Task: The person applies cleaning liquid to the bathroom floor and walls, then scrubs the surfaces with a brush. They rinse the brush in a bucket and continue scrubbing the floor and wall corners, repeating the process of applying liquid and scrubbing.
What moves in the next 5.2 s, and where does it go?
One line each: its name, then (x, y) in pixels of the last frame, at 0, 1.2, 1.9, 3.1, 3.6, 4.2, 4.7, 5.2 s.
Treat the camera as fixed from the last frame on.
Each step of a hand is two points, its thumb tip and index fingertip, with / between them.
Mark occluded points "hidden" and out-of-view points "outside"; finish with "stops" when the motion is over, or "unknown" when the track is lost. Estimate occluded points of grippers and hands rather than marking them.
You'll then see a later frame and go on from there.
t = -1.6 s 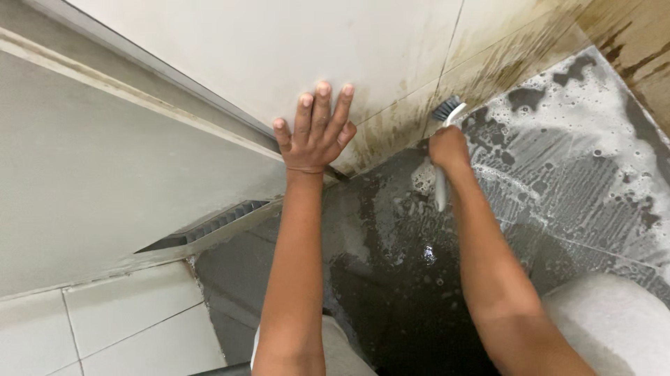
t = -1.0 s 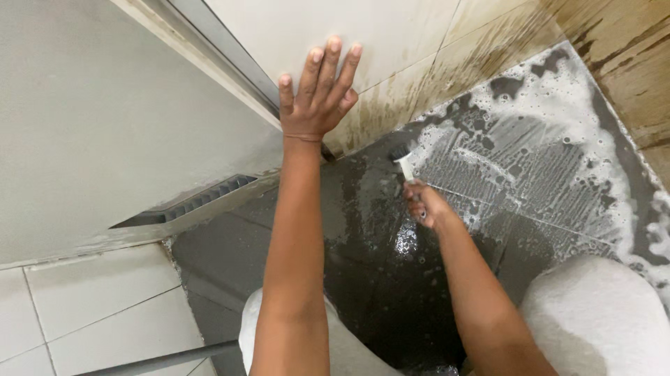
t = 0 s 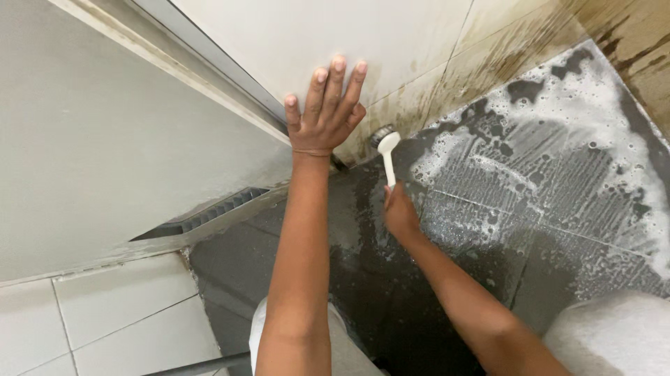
white scrub brush with grey bristles: (389, 170) (408, 153) (401, 162) (390, 154) (395, 159) (389, 153) (393, 156) (379, 160)
left hand: (345, 100)/(363, 62) (359, 95)/(375, 57) (355, 99)/(372, 60) (312, 71)/(325, 29) (323, 155)/(322, 119) (331, 160)/(324, 124) (327, 154)/(318, 125) (327, 162)/(318, 127)
right hand: (387, 186)/(393, 190) (404, 170)/(415, 171) (400, 174)/(409, 174) (392, 169)/(404, 166) (399, 174)/(411, 173) (391, 170)/(404, 165) (393, 172)/(405, 171) (382, 176)/(395, 173)

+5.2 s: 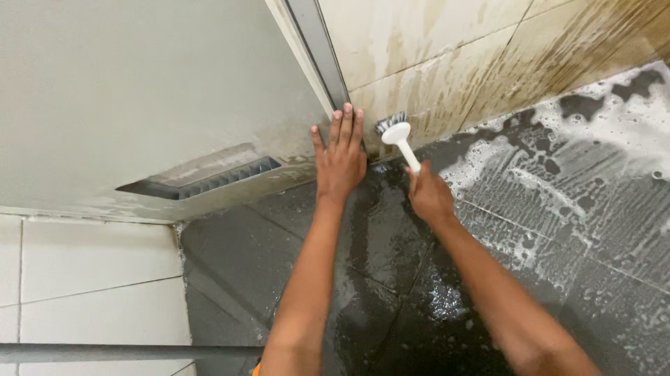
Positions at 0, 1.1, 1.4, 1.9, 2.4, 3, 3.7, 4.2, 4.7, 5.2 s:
white scrub brush with grey bristles: (407, 154) (416, 140) (423, 147) (593, 178) (457, 166) (420, 163) (424, 128) (404, 129) (392, 144) (422, 141)
left hand: (357, 149)/(357, 111) (346, 154)/(359, 114) (365, 165)/(359, 125) (418, 223)/(425, 198) (400, 215)/(404, 196) (360, 144)/(356, 122) (341, 128)/(343, 102) (341, 130)/(342, 105) (343, 133)/(344, 111) (345, 135)/(345, 116)
right hand: (410, 170)/(421, 168) (414, 158)/(423, 162) (422, 162)/(432, 165) (570, 188)/(576, 188) (463, 181)/(462, 180) (426, 188)/(425, 178) (425, 150)/(432, 151) (408, 154)/(416, 148) (395, 166)/(404, 162) (414, 161)/(417, 166)

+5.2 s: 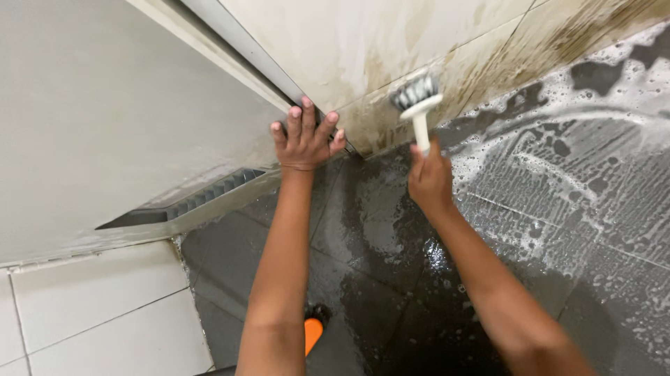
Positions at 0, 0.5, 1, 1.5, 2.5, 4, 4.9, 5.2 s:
white scrub brush with grey bristles: (421, 128) (395, 148) (430, 143) (428, 130) (391, 171) (461, 124) (454, 94) (394, 136)
left hand: (339, 131)/(332, 114) (338, 129)/(334, 109) (338, 127)/(330, 109) (336, 124)/(324, 108) (335, 130)/(327, 111) (330, 131)/(322, 111) (317, 140)/(304, 124) (311, 137)/(289, 121)
right hand: (414, 151)/(418, 155) (397, 163)/(407, 163) (427, 160)/(430, 163) (425, 145)/(432, 149) (394, 183)/(405, 186) (464, 125)/(437, 137) (433, 121)/(422, 129) (389, 154)/(386, 157)

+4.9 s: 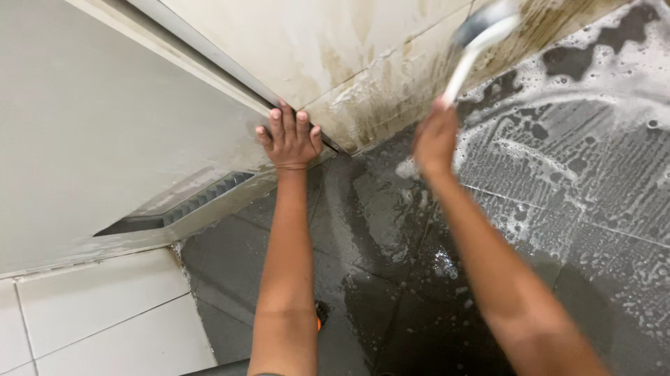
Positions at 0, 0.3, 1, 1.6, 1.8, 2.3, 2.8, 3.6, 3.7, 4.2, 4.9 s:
white scrub brush with grey bristles: (459, 75) (395, 121) (365, 140) (399, 121) (418, 126) (420, 131) (407, 138) (381, 147) (384, 144) (416, 125) (355, 159)
left hand: (315, 127)/(300, 111) (309, 124)/(285, 108) (330, 172)/(316, 145) (354, 205)/(338, 185) (357, 207)/(342, 185) (361, 209)/(346, 186) (358, 205)/(349, 182) (354, 206)/(348, 184) (355, 205)/(348, 183) (352, 204)/(346, 182) (359, 208)/(346, 183)
right hand: (436, 105)/(424, 113) (390, 140)/(387, 143) (359, 151)/(355, 161) (395, 122)/(385, 136) (419, 127)/(404, 142) (421, 130)/(404, 147) (407, 138)/(391, 152) (376, 146)/(368, 164) (383, 146)/(374, 162) (417, 125)/(400, 131) (354, 161)/(346, 180)

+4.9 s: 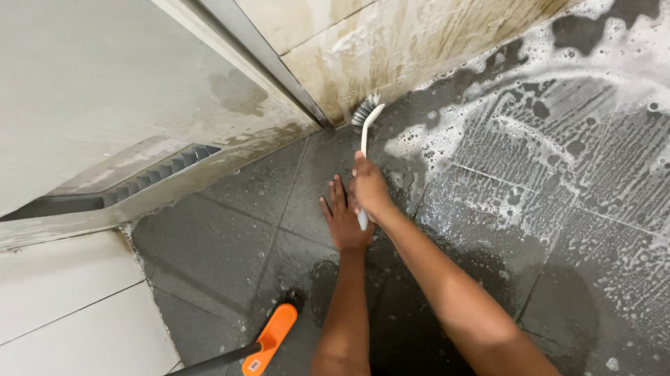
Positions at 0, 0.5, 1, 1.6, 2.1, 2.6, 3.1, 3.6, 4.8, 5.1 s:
white scrub brush with grey bristles: (363, 149) (352, 159) (386, 135) (366, 149) (370, 150) (440, 136) (437, 139) (435, 140) (523, 58) (529, 36)
left hand: (368, 204)/(352, 177) (371, 205)/(349, 178) (366, 198)/(355, 175) (367, 202)/(350, 179) (354, 199)/(345, 178) (353, 203)/(343, 184) (416, 214)/(400, 194) (432, 210)/(427, 187) (442, 209)/(432, 184) (443, 211)/(435, 185)
right hand: (364, 152)/(355, 173) (350, 158)/(343, 178) (384, 135)/(369, 146) (363, 151)/(353, 163) (367, 150)/(360, 170) (461, 157)/(456, 145) (467, 138)/(458, 139) (427, 169)/(439, 162) (538, 69)/(539, 71) (530, 51)/(530, 53)

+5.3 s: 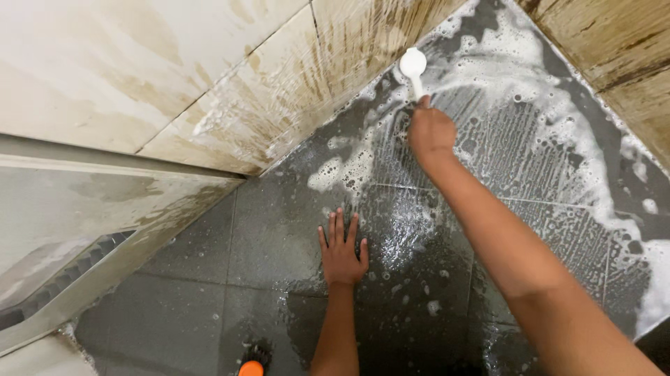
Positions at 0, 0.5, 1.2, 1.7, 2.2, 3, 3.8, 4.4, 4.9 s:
white scrub brush with grey bristles: (418, 90) (413, 104) (432, 80) (416, 101) (388, 123) (394, 132) (450, 111) (441, 113) (403, 103)
left hand: (362, 239)/(354, 213) (363, 238)/(355, 212) (362, 236)/(354, 210) (360, 237)/(353, 210) (359, 237)/(350, 210) (370, 224)/(359, 197) (389, 212)/(379, 184) (387, 212)/(377, 183) (386, 211)/(372, 182)
right hand: (425, 111)/(430, 99) (424, 127)/(428, 108) (436, 108)/(443, 90) (423, 127)/(428, 110) (399, 151)/(402, 131) (397, 161)/(405, 142) (451, 132)/(459, 124) (440, 137)/(449, 132) (402, 136)/(403, 130)

